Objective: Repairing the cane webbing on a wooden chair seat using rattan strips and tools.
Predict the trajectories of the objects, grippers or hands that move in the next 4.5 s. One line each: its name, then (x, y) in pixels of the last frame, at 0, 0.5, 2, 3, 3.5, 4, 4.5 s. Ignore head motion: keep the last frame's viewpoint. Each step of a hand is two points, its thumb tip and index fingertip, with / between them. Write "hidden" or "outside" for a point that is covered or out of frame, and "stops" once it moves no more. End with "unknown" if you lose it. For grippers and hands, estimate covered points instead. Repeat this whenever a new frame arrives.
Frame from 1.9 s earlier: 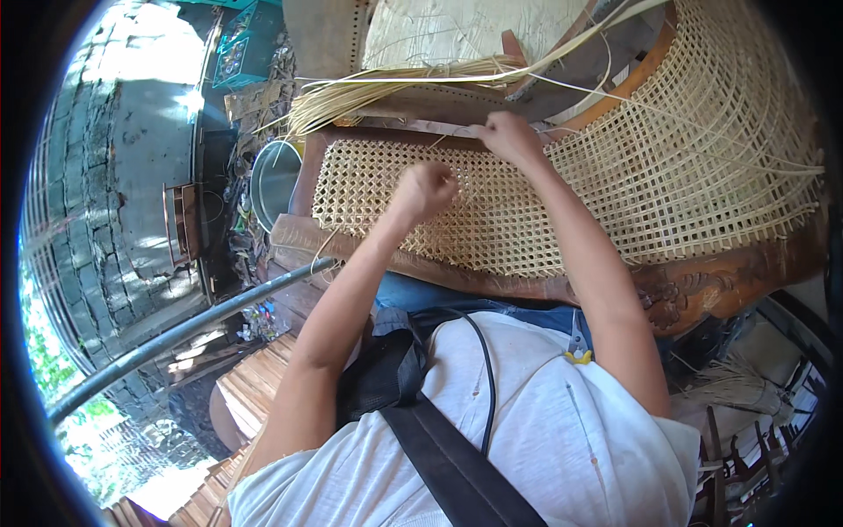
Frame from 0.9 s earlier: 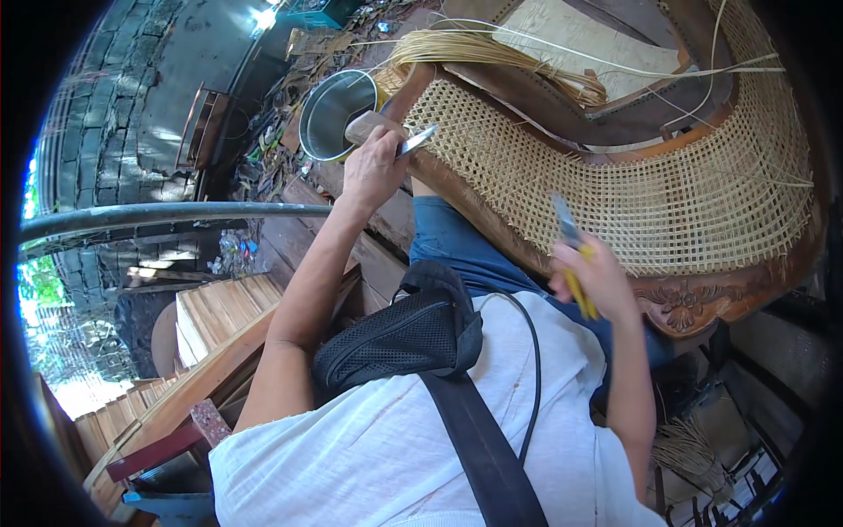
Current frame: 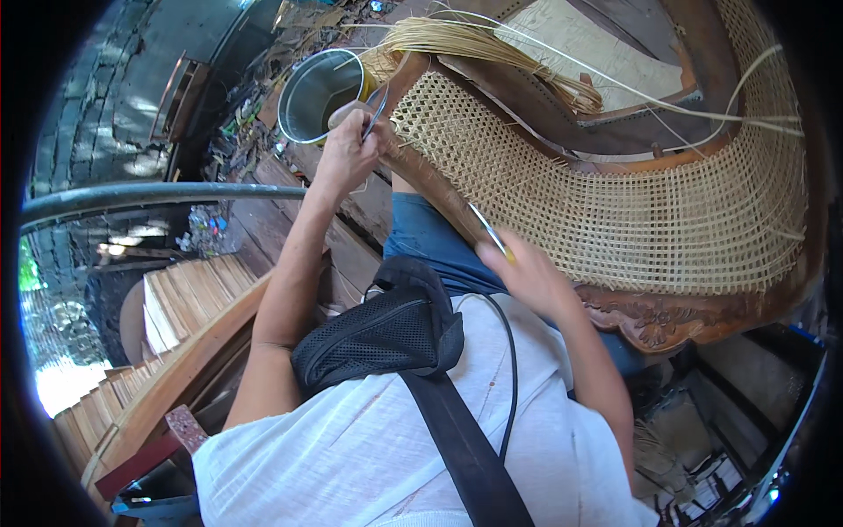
yellow-handled snips: (498, 241) (568, 377) (570, 363) stops
small pointed metal weaving tool: (375, 116) (407, 129) (392, 106) (527, 175) (439, 149) (428, 147) (421, 150)
thin rattan strand: (365, 180) hidden (403, 134) (336, 180) (410, 143) (410, 148) (412, 155)
left hand: (375, 131)/(374, 131) (397, 145)/(386, 143) (395, 126)/(391, 125) (448, 200)/(461, 192) (399, 137)/(397, 134) (401, 149)/(400, 146) (408, 160)/(405, 161)
right hand: (485, 252)/(491, 236) (563, 342)/(567, 322) (421, 130)/(425, 129) (534, 146)/(520, 141) (447, 151)/(452, 149) (440, 138)/(438, 137) (434, 146)/(433, 140)

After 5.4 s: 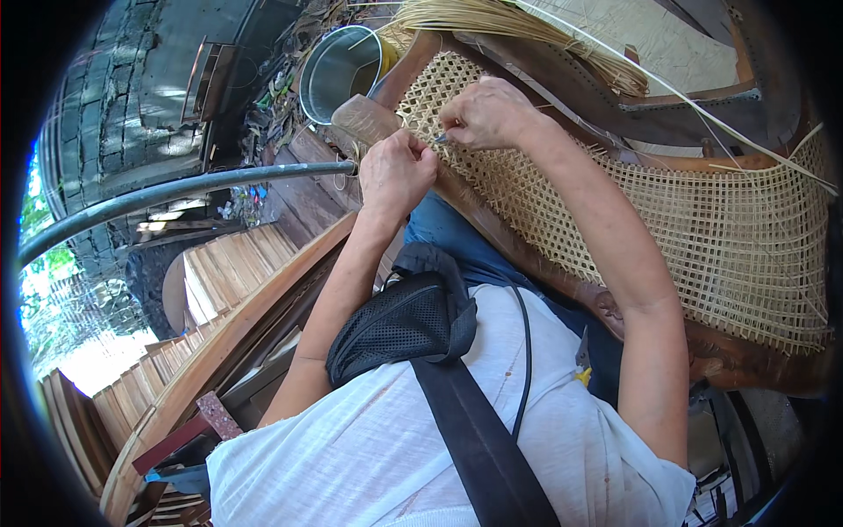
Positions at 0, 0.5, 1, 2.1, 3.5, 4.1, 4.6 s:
right hand: (455, 131)/(456, 126) (457, 141)/(455, 133) (463, 132)/(460, 131) (456, 133)/(461, 131) (450, 159)/(445, 140) (449, 162)/(436, 136) (447, 167)/(437, 137)

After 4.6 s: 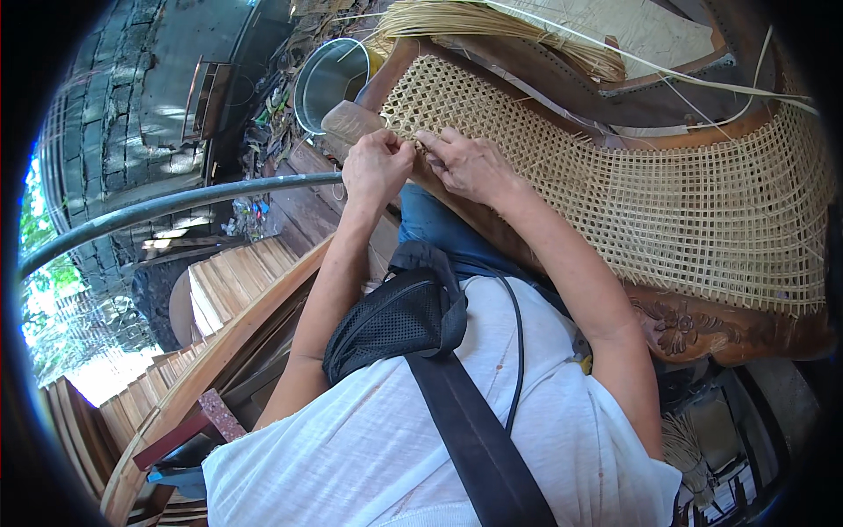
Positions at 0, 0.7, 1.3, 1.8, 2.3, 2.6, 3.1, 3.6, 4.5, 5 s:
thin rattan strand: (416, 145) (412, 138) (415, 138) (418, 140) (417, 141) (419, 140) (417, 138) (422, 134) (432, 125) (426, 126)
left hand: (405, 142)/(398, 151) (405, 139)/(398, 145) (409, 138)/(400, 142) (405, 140)/(399, 141) (407, 138)/(399, 140) (408, 138)/(401, 140) (406, 137)/(401, 140) (413, 139)/(407, 135) (429, 117)/(415, 117) (416, 119)/(407, 123)
right hand: (432, 164)/(421, 137) (458, 137)/(452, 135) (441, 138)/(445, 136) (453, 132)/(451, 126) (449, 137)/(451, 138) (453, 129)/(447, 128) (449, 130)/(450, 129) (436, 129)/(450, 120) (462, 130)/(462, 129) (454, 128)/(454, 123)

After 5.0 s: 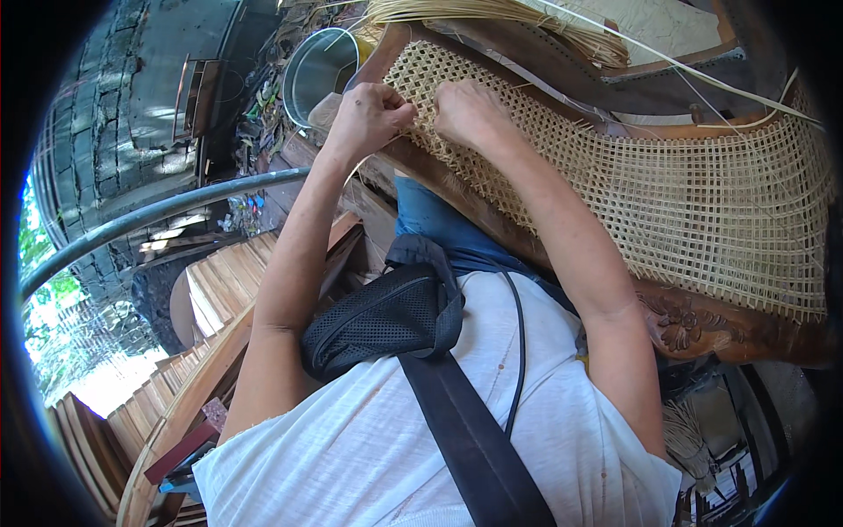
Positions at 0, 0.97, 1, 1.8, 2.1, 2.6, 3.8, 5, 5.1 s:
small pointed metal weaving tool: hidden hidden hidden (450, 118) (457, 116) (467, 113) hidden hidden hidden
thin rattan strand: (420, 116) (467, 88) (463, 92) (441, 116) (477, 105) (456, 104) (473, 107) (543, 74) (528, 80)
left hand: (409, 109)/(400, 114) (456, 87)/(450, 90) (449, 86)/(442, 90) (427, 108)/(421, 106) (432, 112)/(433, 105) (447, 94)/(432, 99) (443, 108)/(443, 102) (535, 79)/(517, 81) (517, 69)/(502, 71)
right hand: (449, 116)/(449, 111) (485, 93)/(497, 97) (477, 99)/(485, 100) (467, 110)/(464, 111) (496, 105)/(522, 108) (480, 109)/(483, 112) (486, 110)/(513, 116) (562, 74)/(579, 83) (552, 74)/(561, 83)

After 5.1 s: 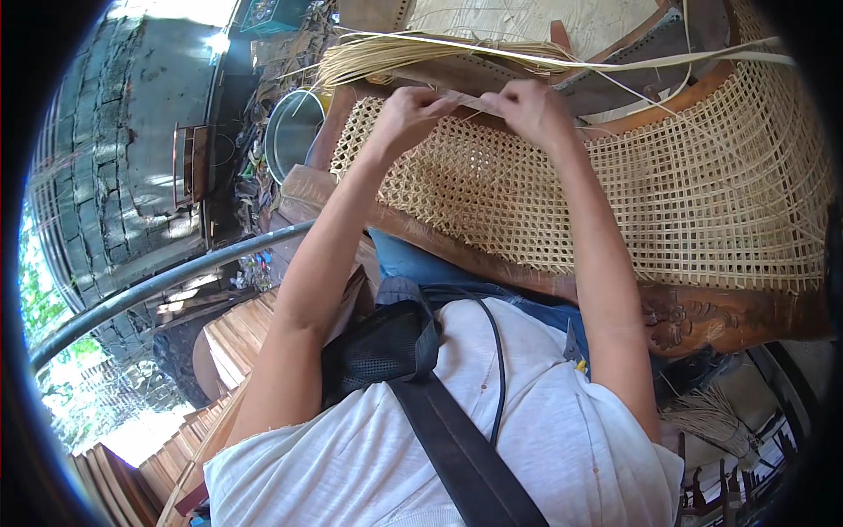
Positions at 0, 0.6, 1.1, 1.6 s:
thin rattan strand: (470, 112) (412, 142) (411, 149) (413, 152)
left hand: (455, 105)/(445, 109) (405, 145)/(393, 147) stops
right hand: (491, 100)/(504, 105) (437, 146)/(433, 141) stops

